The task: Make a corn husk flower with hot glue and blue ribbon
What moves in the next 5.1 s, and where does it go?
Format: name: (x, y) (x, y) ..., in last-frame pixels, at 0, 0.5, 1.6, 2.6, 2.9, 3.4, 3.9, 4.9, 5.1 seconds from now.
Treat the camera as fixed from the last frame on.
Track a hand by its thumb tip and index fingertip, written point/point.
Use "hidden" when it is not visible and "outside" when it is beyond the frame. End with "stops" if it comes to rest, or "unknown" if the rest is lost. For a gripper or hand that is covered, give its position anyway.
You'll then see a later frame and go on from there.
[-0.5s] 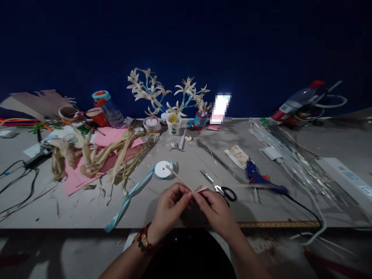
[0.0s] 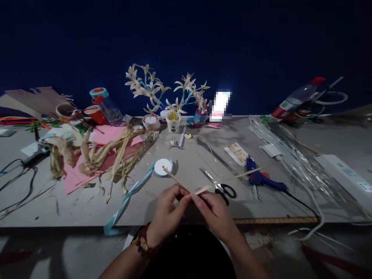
thin corn husk strip: (220, 182) (201, 174) (190, 187) (185, 185) (186, 184) (187, 184) (211, 190) (187, 190) (193, 190)
wooden stick: (188, 192) (189, 195) (188, 199) (189, 203) (193, 200) (194, 200) (193, 210) (181, 208) (187, 202)
left hand: (190, 194)/(189, 203) (189, 198)/(188, 203) (190, 208)/(186, 212) (191, 211)/(188, 213) (193, 208)/(190, 210) (192, 207)/(188, 210) (191, 215)/(186, 215) (183, 218)/(177, 218) (180, 212)/(175, 211)
right hand: (193, 196)/(190, 205) (193, 195)/(198, 211) (192, 201)/(195, 224) (192, 204)/(195, 230) (194, 201)/(196, 228) (196, 200)/(199, 228) (194, 210)/(193, 236) (188, 207)/(193, 236) (192, 203)/(200, 231)

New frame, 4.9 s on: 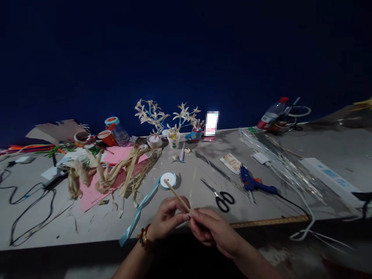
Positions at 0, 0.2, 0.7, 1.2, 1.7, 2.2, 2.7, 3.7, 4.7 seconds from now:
thin corn husk strip: (190, 195) (194, 195) (200, 176) (194, 185) (199, 174) (198, 174) (197, 178) (204, 180) (195, 181)
wooden stick: (186, 207) (190, 202) (187, 194) (192, 192) (189, 190) (188, 193) (196, 186) (190, 191) (192, 190)
left hand: (188, 218)/(184, 220) (186, 214)/(182, 215) (187, 196)/(185, 200) (188, 196)/(186, 199) (191, 194)/(192, 196) (191, 195)/(191, 198) (184, 192)/(183, 196) (190, 198)/(188, 200) (191, 198)/(192, 199)
right hand: (192, 208)/(198, 233) (194, 205)/(203, 227) (190, 196)/(193, 212) (195, 190)/(202, 211) (193, 189)/(200, 208) (191, 191)/(199, 210) (199, 184)/(199, 202) (193, 192)/(197, 212) (196, 188)/(204, 208)

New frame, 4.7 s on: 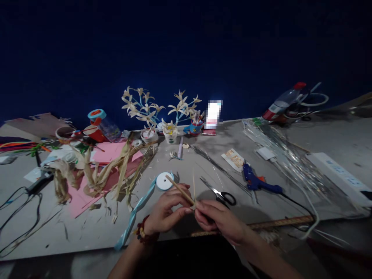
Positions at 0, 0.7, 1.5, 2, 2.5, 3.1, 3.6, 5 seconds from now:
thin corn husk strip: (194, 190) (200, 181) (200, 192) (190, 199) (195, 195) (207, 191) (198, 191) (192, 197)
wooden stick: (191, 201) (196, 198) (195, 197) (194, 201) (206, 190) (196, 196) (193, 201) (194, 201)
left hand: (191, 211)/(191, 212) (193, 201)/(192, 204) (189, 201)/(188, 205) (193, 205)/(191, 209) (188, 198)/(188, 197) (194, 199)/(195, 202) (191, 204)/(191, 208) (192, 207)/(190, 209)
right hand: (195, 201)/(205, 221) (198, 196)/(200, 215) (196, 198)/(197, 216) (198, 199)/(206, 221) (210, 189)/(214, 211) (198, 202)/(198, 213) (196, 202)/(203, 222) (199, 201)/(207, 224)

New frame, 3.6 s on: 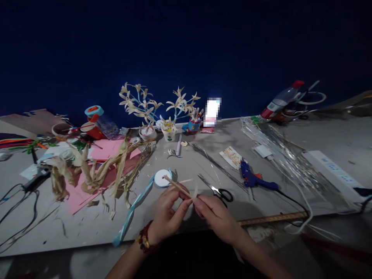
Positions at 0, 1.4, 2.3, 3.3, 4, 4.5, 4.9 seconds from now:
thin corn husk strip: (196, 188) (190, 193) (189, 194) (189, 198) (190, 201) stops
wooden stick: (191, 197) (192, 197) (189, 199) (193, 202) (191, 202) (189, 204) (193, 203)
left hand: (188, 201)/(188, 204) (189, 203)/(188, 205) (189, 202)/(186, 204) (191, 209)/(188, 211) (189, 210)/(189, 213) (190, 209)/(192, 209) (189, 211)/(187, 214)
right hand: (193, 198)/(201, 217) (196, 197)/(204, 219) (194, 203)/(199, 220) (198, 203)/(211, 223) (196, 203)/(210, 223) (192, 205)/(205, 223) (197, 201)/(213, 226)

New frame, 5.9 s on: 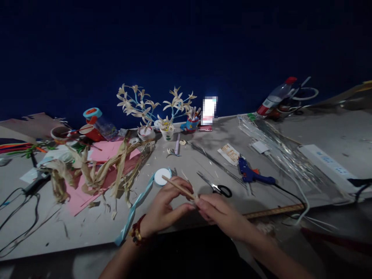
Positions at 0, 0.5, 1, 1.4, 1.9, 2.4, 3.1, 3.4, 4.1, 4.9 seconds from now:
thin corn husk strip: (191, 189) (196, 191) (197, 184) (202, 184) (202, 179) (194, 178) (208, 187) (200, 180) (195, 187) (198, 177)
wooden stick: (191, 197) (194, 199) (189, 197) (191, 193) (198, 182) (212, 180) (217, 175) (209, 179) (203, 185) (205, 177)
left hand: (194, 209)/(193, 199) (190, 208)/(189, 210) (192, 203)/(192, 204) (189, 203)/(188, 206) (187, 201)/(185, 203) (184, 201)/(182, 202) (154, 177)/(171, 172) (192, 199)/(190, 196) (189, 195)/(187, 199) (188, 196)/(189, 200)
right hand: (196, 199)/(207, 217) (199, 198)/(213, 218) (194, 197)/(204, 218) (195, 196)/(199, 213) (188, 197)/(194, 199) (198, 190)/(201, 189) (206, 183)/(210, 186) (196, 189)/(202, 192) (193, 192)/(196, 196) (194, 186)/(198, 191)

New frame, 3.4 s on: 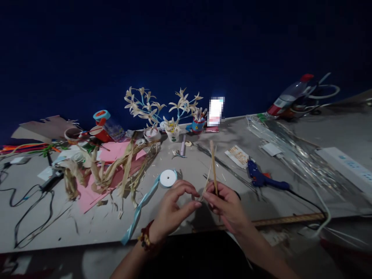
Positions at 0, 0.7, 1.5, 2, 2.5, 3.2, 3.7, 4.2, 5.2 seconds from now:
thin corn husk strip: (207, 182) (201, 190) (204, 180) (205, 178) (199, 183) (205, 179) (206, 180) (203, 184) (207, 186)
wooden stick: (216, 182) (210, 188) (212, 179) (211, 181) (209, 186) (209, 186) (208, 183) (203, 187) (206, 187)
left hand: (198, 202)/(196, 198) (195, 198)/(193, 202) (194, 198)/(195, 203) (197, 197)/(197, 197) (197, 191)/(194, 193) (193, 190)/(194, 195) (196, 192)/(194, 196) (195, 190)/(195, 193) (198, 195)/(195, 196)
right hand: (202, 192)/(208, 195) (199, 195)/(202, 200) (201, 189)/(205, 194) (201, 192)/(204, 196) (200, 196)/(202, 200) (199, 192)/(200, 197) (201, 192)/(202, 199) (200, 196)/(202, 202) (201, 192)/(202, 203)

